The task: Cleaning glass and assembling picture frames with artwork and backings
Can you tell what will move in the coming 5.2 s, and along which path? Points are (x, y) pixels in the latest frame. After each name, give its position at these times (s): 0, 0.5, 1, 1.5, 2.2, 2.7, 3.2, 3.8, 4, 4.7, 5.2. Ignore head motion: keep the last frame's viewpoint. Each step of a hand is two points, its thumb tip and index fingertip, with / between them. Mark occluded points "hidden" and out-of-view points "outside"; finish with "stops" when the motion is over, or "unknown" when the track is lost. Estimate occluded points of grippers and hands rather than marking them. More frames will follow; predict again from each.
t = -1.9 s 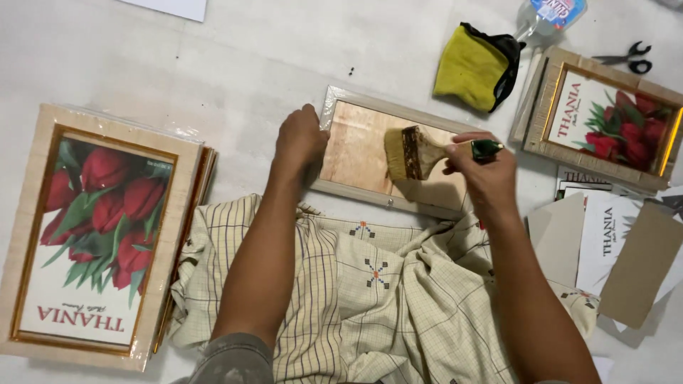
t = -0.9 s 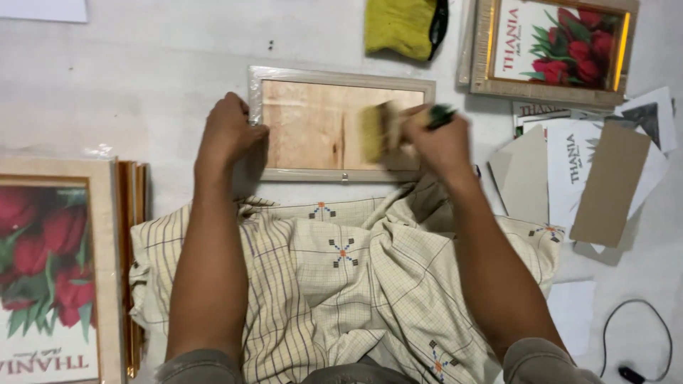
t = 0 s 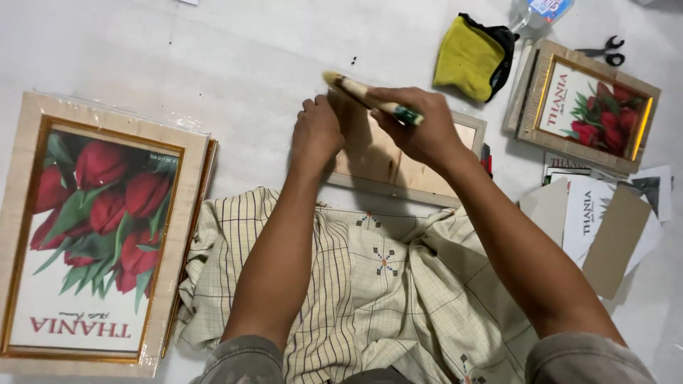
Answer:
wide wooden paintbrush: (365, 95) (470, 140) (467, 170) (475, 170) (378, 138) (420, 136) (462, 175) (471, 135) (477, 88) (417, 24) (417, 24)
black picture frame with plywood back: (400, 151) (393, 147) (395, 144) (400, 144) (396, 146) (396, 143) (398, 145) (393, 141) (395, 140) (391, 140) (396, 142)
left hand: (334, 137)/(321, 110) (329, 131)/(321, 109) (324, 132)/(316, 106) (324, 133)/(316, 107) (320, 130)/(317, 113) (322, 129)/(313, 111) (331, 130)/(312, 108) (330, 128)/(312, 105) (325, 130)/(314, 108) (321, 135)/(314, 112) (329, 141)/(315, 113)
right hand: (376, 110)/(369, 89) (474, 136)/(477, 127) (478, 167)/(478, 163) (482, 170)/(480, 160) (392, 127)/(388, 131) (431, 133)/(430, 121) (467, 170)/(471, 164) (479, 132)/(476, 134) (493, 81)/(490, 81) (441, 56)/(433, 58) (464, 92)/(473, 91)

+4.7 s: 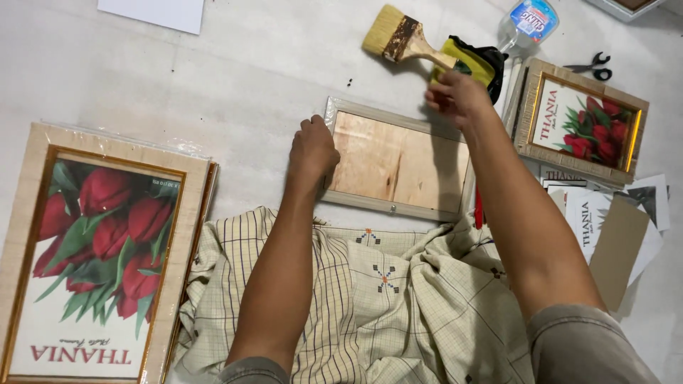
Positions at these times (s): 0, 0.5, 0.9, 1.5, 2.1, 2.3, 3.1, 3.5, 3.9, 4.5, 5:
yellow cloth with black trim: (475, 66) (468, 84) (556, 98) (475, 225) (411, 275) (433, 241) (537, 191) (538, 185) (587, 177) (405, 187) (377, 140)
black picture frame with plywood back: (398, 162) (403, 165) (408, 170) (420, 204) (420, 204) (420, 204) (414, 170) (410, 158) (404, 155) (404, 156) (392, 159)
left hand: (328, 156)/(320, 133) (336, 161)/(321, 134) (339, 155)/(321, 129) (422, 192)/(416, 173) (405, 237)/(416, 222) (375, 152)/(370, 131) (329, 170)/(309, 131) (317, 151)/(293, 124) (313, 149)/(291, 136) (317, 150)/(309, 144) (314, 159)/(309, 152)
right hand: (446, 75)/(437, 78) (469, 109)/(478, 107) (548, 111)/(562, 105) (488, 224)/(487, 177) (402, 265)/(402, 230) (423, 223)/(425, 206) (540, 168)/(540, 164) (535, 161)/(535, 159) (608, 173)/(583, 163) (410, 205)/(409, 166) (361, 169)/(347, 124)

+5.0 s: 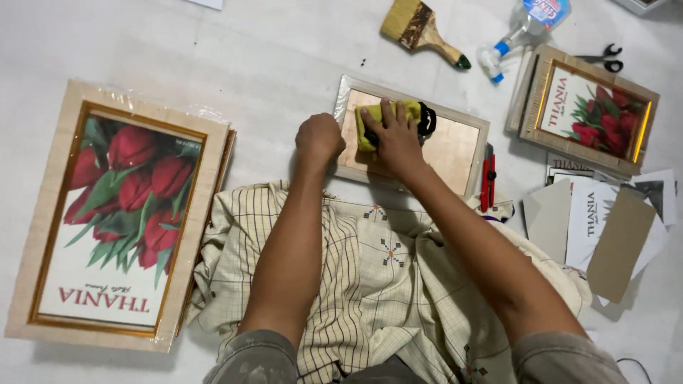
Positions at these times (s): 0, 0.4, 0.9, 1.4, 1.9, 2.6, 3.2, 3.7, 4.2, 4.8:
yellow cloth with black trim: (394, 124) (381, 160) (456, 152) (544, 211) (537, 216) (509, 189) (446, 144) (482, 160) (582, 206) (582, 206)
black picture frame with plywood back: (409, 139) (408, 143) (422, 143) (444, 151) (446, 150) (438, 152) (430, 152) (431, 155) (435, 159) (441, 156)
left hand: (332, 144)/(328, 139) (336, 146)/(329, 138) (338, 142)/(326, 134) (357, 153)/(343, 132) (351, 150)/(341, 128) (345, 144)/(325, 119) (344, 157)/(326, 139) (346, 157)/(327, 137) (352, 141)/(328, 134) (349, 126)/(329, 123)
right hand: (377, 157)/(364, 113) (364, 170)/(357, 154) (433, 157)/(445, 143) (508, 196)/(495, 171) (491, 196)/(478, 176) (481, 179)/(486, 157) (405, 171)/(407, 153) (441, 179)/(442, 152) (484, 177)/(505, 152) (474, 162)/(482, 172)

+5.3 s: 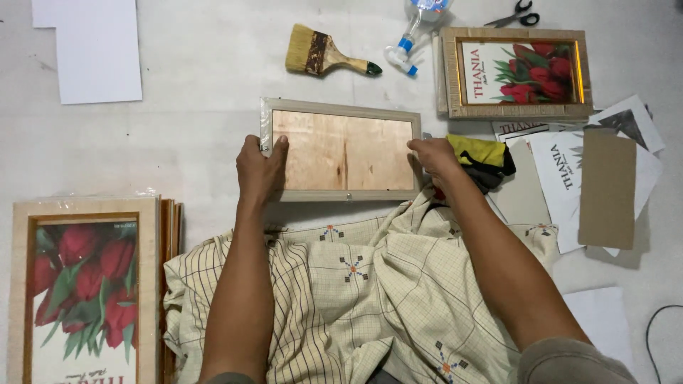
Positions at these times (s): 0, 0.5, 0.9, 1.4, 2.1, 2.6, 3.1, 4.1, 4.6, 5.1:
yellow cloth with black trim: (480, 160) (480, 160) (480, 160) (480, 160) (480, 160) (480, 160) (463, 139) (548, 91) (270, 161) (258, 127)
black picture frame with plywood back: (341, 150) (341, 137) (341, 126) (342, 133) (343, 128) (344, 123) (327, 107) (357, 113) (335, 86) (330, 97)
left hand: (284, 140)/(268, 150) (273, 127)/(257, 141) (265, 131)/(256, 129) (235, 121)/(245, 144) (255, 134)/(229, 117) (257, 157)/(260, 151) (251, 150)/(255, 136) (255, 151)/(267, 133) (283, 145)/(282, 141) (289, 150)/(284, 142)
right hand: (411, 141)/(417, 147) (408, 133)/(422, 125) (418, 122)/(429, 115) (442, 100)/(432, 116) (440, 124)/(444, 90) (463, 116)/(473, 96) (469, 142)/(487, 138) (574, 91)/(609, 62) (313, 197)/(295, 171) (327, 138)/(325, 98)

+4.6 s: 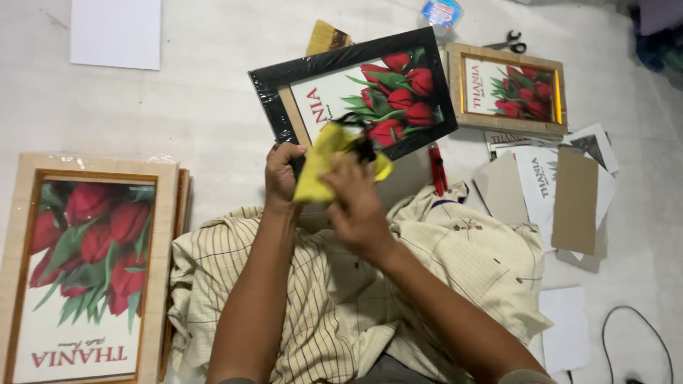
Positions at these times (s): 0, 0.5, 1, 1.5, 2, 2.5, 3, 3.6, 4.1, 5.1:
yellow cloth with black trim: (339, 158) (334, 125) (307, 100) (383, 107) (378, 152) (333, 124) (363, 105) (334, 139) (329, 80) (387, 202)
black picture frame with plywood back: (355, 101) (357, 110) (382, 121) (373, 123) (353, 115) (369, 127) (358, 124) (349, 119) (363, 132) (298, 80)
left hand: (298, 150)/(297, 146) (309, 155)/(305, 147) (317, 161)/(323, 167) (308, 157)/(313, 158) (298, 154)/(298, 145) (313, 159)/(315, 156) (310, 159)/(305, 160) (302, 161)/(304, 153) (309, 162)/(308, 161) (225, 138)/(227, 118)
right hand: (330, 202)/(318, 175) (343, 148)/(349, 111) (309, 126)/(296, 94) (377, 132)/(378, 113) (365, 175)/(360, 147) (321, 155)/(313, 119) (350, 138)/(346, 113) (327, 162)/(313, 135) (330, 106)/(321, 69) (440, 140)/(446, 123)

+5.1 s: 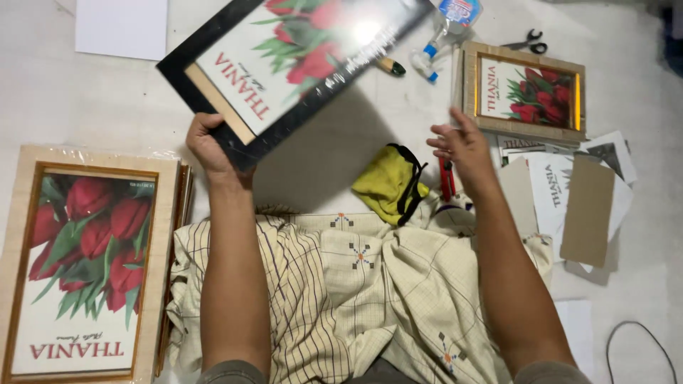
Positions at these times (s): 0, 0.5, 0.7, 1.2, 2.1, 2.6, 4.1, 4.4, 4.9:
black picture frame with plywood back: (297, 59) (397, 128) (393, 130) (387, 139) (358, 138) (355, 136) (358, 112) (357, 108) (337, 90)
left hand: (218, 120)/(220, 98) (296, 137)/(305, 134) (292, 125)/(306, 110) (263, 106)/(266, 77) (214, 123)/(270, 87) (306, 118)/(282, 120) (305, 129)/(287, 103) (303, 125)/(283, 101) (284, 116)/(262, 93)
right hand: (447, 128)/(455, 109) (491, 133)/(483, 112) (487, 138)/(492, 94) (485, 142)/(477, 114) (451, 143)/(433, 135) (452, 129)/(424, 144) (435, 125)/(442, 124) (433, 122)/(441, 119) (457, 117)/(466, 114)

